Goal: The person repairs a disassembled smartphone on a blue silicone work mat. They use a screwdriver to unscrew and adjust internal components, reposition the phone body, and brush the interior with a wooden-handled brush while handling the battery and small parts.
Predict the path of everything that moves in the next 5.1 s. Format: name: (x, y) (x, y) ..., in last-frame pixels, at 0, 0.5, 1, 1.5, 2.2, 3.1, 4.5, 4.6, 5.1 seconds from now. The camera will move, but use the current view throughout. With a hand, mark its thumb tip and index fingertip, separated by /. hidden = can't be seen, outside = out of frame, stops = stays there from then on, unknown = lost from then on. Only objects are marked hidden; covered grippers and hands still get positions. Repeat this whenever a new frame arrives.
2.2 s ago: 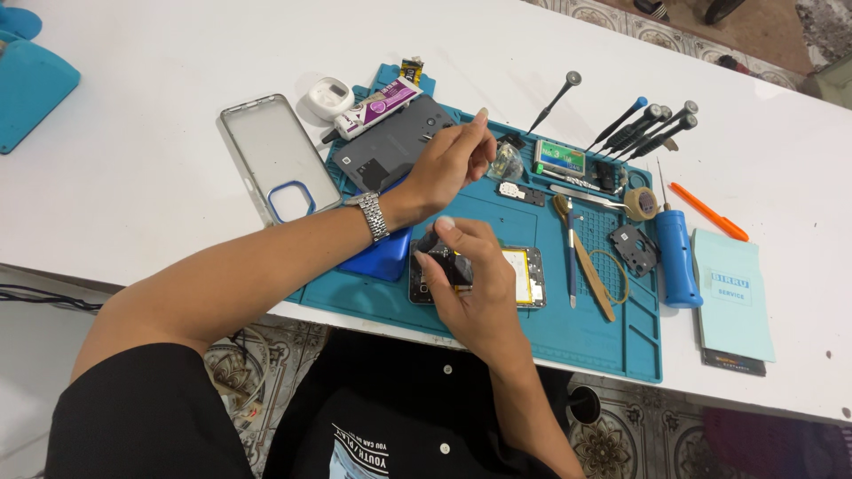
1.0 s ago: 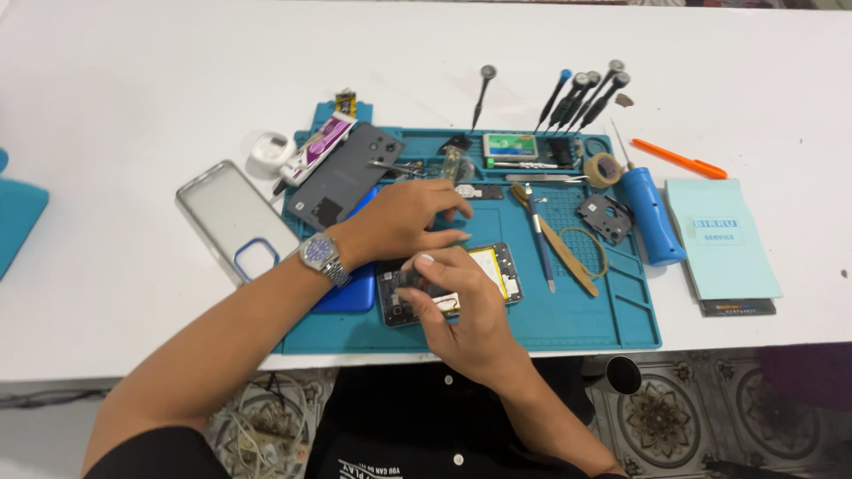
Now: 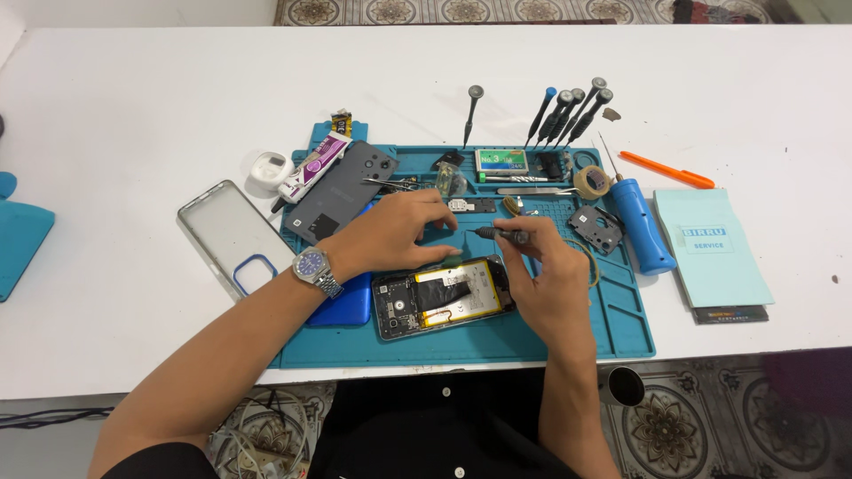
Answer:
dark gray precision screwdriver: (498, 234) (487, 240) (484, 243) (482, 245) (478, 250) (495, 249) (393, 304) stops
left hand: (456, 258)/(451, 232) (457, 250)/(449, 234) (451, 248)/(441, 237) (450, 251)/(440, 240) (452, 257)/(440, 245) (448, 224)/(439, 235) (449, 230)/(421, 254) stops
right hand: (499, 239)/(505, 222) (494, 248)/(498, 230) (490, 250)/(497, 236) (488, 252)/(493, 235) (484, 256)/(488, 239) (503, 252)/(526, 230) (389, 307)/(399, 295) stops

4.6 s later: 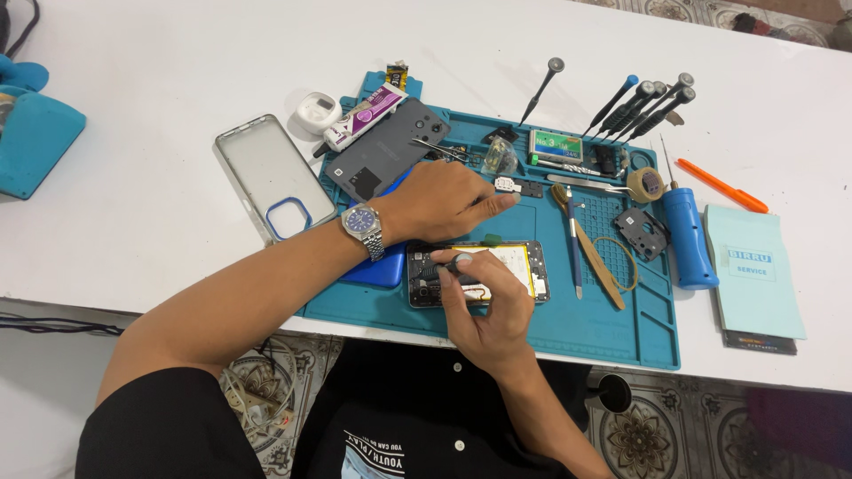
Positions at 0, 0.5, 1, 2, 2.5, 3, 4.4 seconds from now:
dark gray precision screwdriver: (453, 265) (456, 266) (455, 265) (451, 264) (449, 265) (432, 264) (421, 261)
left hand: (513, 202)/(465, 223) (513, 201)/(467, 222) (512, 200)/(471, 220) (510, 201)/(470, 219) (508, 201)/(463, 222) (510, 202)/(467, 222) (490, 215)/(476, 205)
right hand: (444, 271)/(467, 257) (446, 269)/(470, 257) (445, 268)/(468, 256) (442, 269)/(465, 257) (441, 269)/(464, 257) (422, 278)/(434, 256) (408, 287)/(414, 245)

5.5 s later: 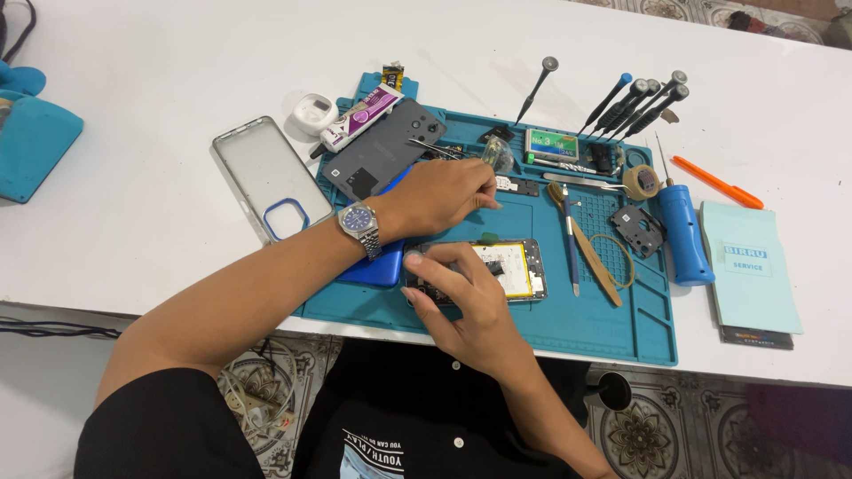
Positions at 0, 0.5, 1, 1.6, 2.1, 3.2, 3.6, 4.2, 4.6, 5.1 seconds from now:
dark gray precision screwdriver: (415, 267) (420, 270) (457, 274) (583, 239) (573, 238) (573, 238) (531, 248) (479, 270) (473, 270) (471, 262)
left hand: (496, 206)/(480, 196) (499, 202)/(480, 199) (503, 208)/(487, 203) (523, 184)/(511, 216) (523, 188)/(514, 222) (523, 196)/(511, 226) (500, 158)/(521, 210) (497, 145)/(520, 205) (497, 141)/(522, 205) (496, 137)/(517, 200)
right hand: (406, 293)/(411, 257) (414, 287)/(421, 259) (442, 286)/(485, 268) (580, 244)/(636, 265) (573, 243)/(625, 260) (567, 243)/(617, 259) (533, 257)/(585, 255) (476, 281)/(506, 260) (473, 281)/(492, 262) (465, 278)/(475, 249)

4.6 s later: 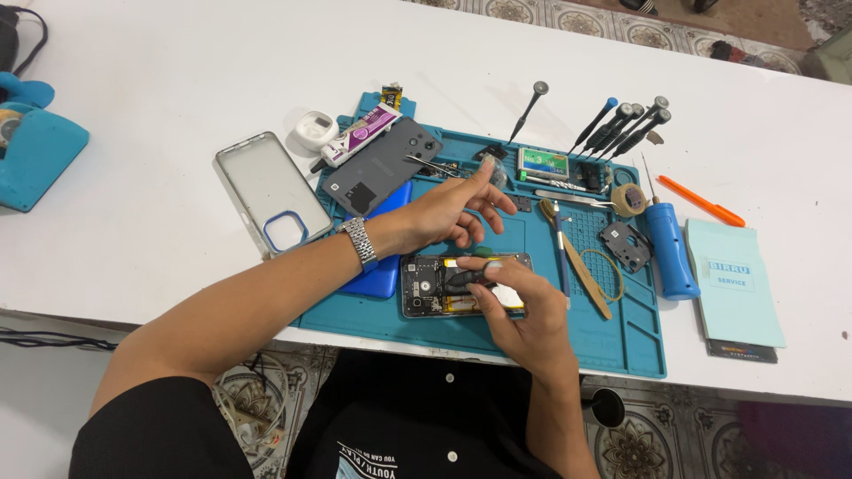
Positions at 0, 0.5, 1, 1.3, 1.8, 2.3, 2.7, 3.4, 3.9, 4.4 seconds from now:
dark gray precision screwdriver: (471, 277) (470, 270) (461, 262) (458, 259) (453, 254) (450, 254) (451, 252) (389, 250) (384, 259) (390, 253)
left hand: (495, 154)/(518, 216) (494, 150)/(514, 211) (491, 145)/(512, 206) (489, 146)/(511, 208) (487, 146)/(508, 206) (488, 136)/(514, 191) (497, 138)/(518, 191) (408, 256)/(405, 237) (398, 267)/(390, 246) (387, 272)/(403, 246)
right hand: (472, 288)/(491, 268) (463, 285)/(474, 256) (453, 277)/(464, 250) (445, 272)/(463, 242) (442, 274)/(459, 242) (436, 270)/(457, 238) (441, 272)/(456, 237) (549, 228)/(601, 154) (684, 103)/(668, 106) (400, 259)/(403, 220)

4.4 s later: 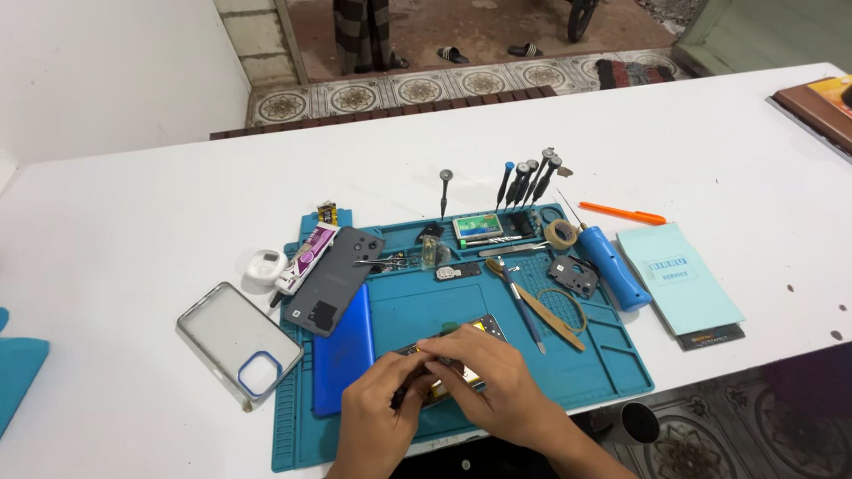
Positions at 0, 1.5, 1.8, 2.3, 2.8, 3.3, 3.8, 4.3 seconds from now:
dark gray precision screwdriver: (418, 365) (410, 374) (416, 369) (418, 370) (423, 368) (786, 162) (542, 297) (500, 307)
opened smartphone with exposed battery: (443, 362) (448, 376) (451, 377) (454, 376) (455, 376) (451, 371) (479, 339) (476, 334)
left hand: (419, 381)/(426, 351) (438, 418)/(410, 359) (440, 418)/(411, 358) (437, 421)/(411, 358) (443, 421)/(415, 357) (446, 411)/(417, 351) (474, 375)/(435, 319) (479, 372)/(431, 311)
right hand: (430, 368)/(422, 332) (417, 390)/(413, 354) (415, 388)/(416, 351) (417, 392)/(419, 352) (419, 390)/(424, 348) (824, 134)/outside (539, 322)/(549, 272) (487, 327)/(503, 281)

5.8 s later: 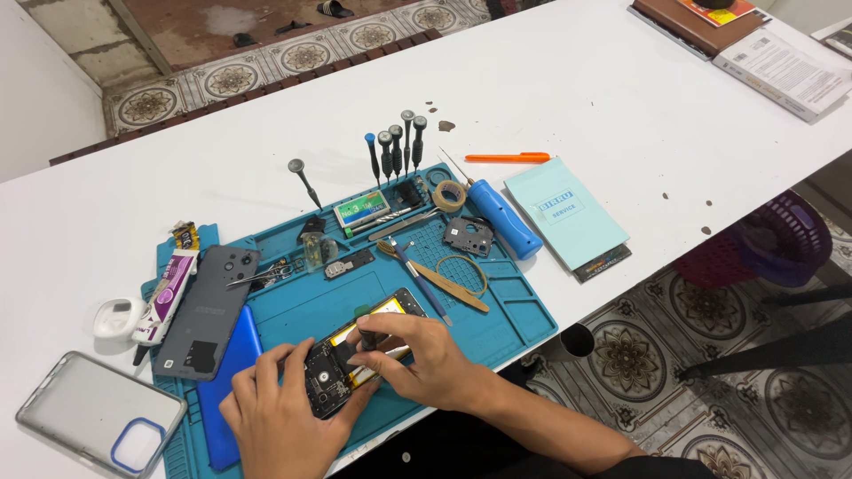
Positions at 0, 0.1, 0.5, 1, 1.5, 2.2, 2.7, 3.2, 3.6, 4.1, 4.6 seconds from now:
dark gray precision screwdriver: (369, 339) (369, 338) (369, 338) (382, 332) (436, 280) (450, 266) (463, 244) (438, 271) (423, 279) (408, 285) (407, 280)
opened smartphone with exposed battery: (363, 353) (363, 352) (363, 352) (360, 351) (365, 346) (364, 322) (351, 339) (335, 334) (328, 342) stops
left hand: (371, 389)/(308, 343) (371, 389)/(310, 343) (371, 391)/(311, 344) (374, 389)/(312, 345) (378, 380)/(308, 327) (357, 342)/(305, 306) (338, 353)/(320, 330) (353, 346)/(318, 326) (350, 352)/(314, 331) (350, 349)/(314, 325) (342, 348)/(317, 324)
right hand: (360, 360)/(362, 320) (361, 359)/(362, 320) (360, 360)/(362, 321) (371, 351)/(383, 310) (420, 301)/(443, 256) (437, 277)/(467, 229) (463, 236)/(509, 179) (428, 288)/(451, 250) (409, 296)/(435, 253) (395, 302)/(410, 258) (400, 298)/(406, 257)

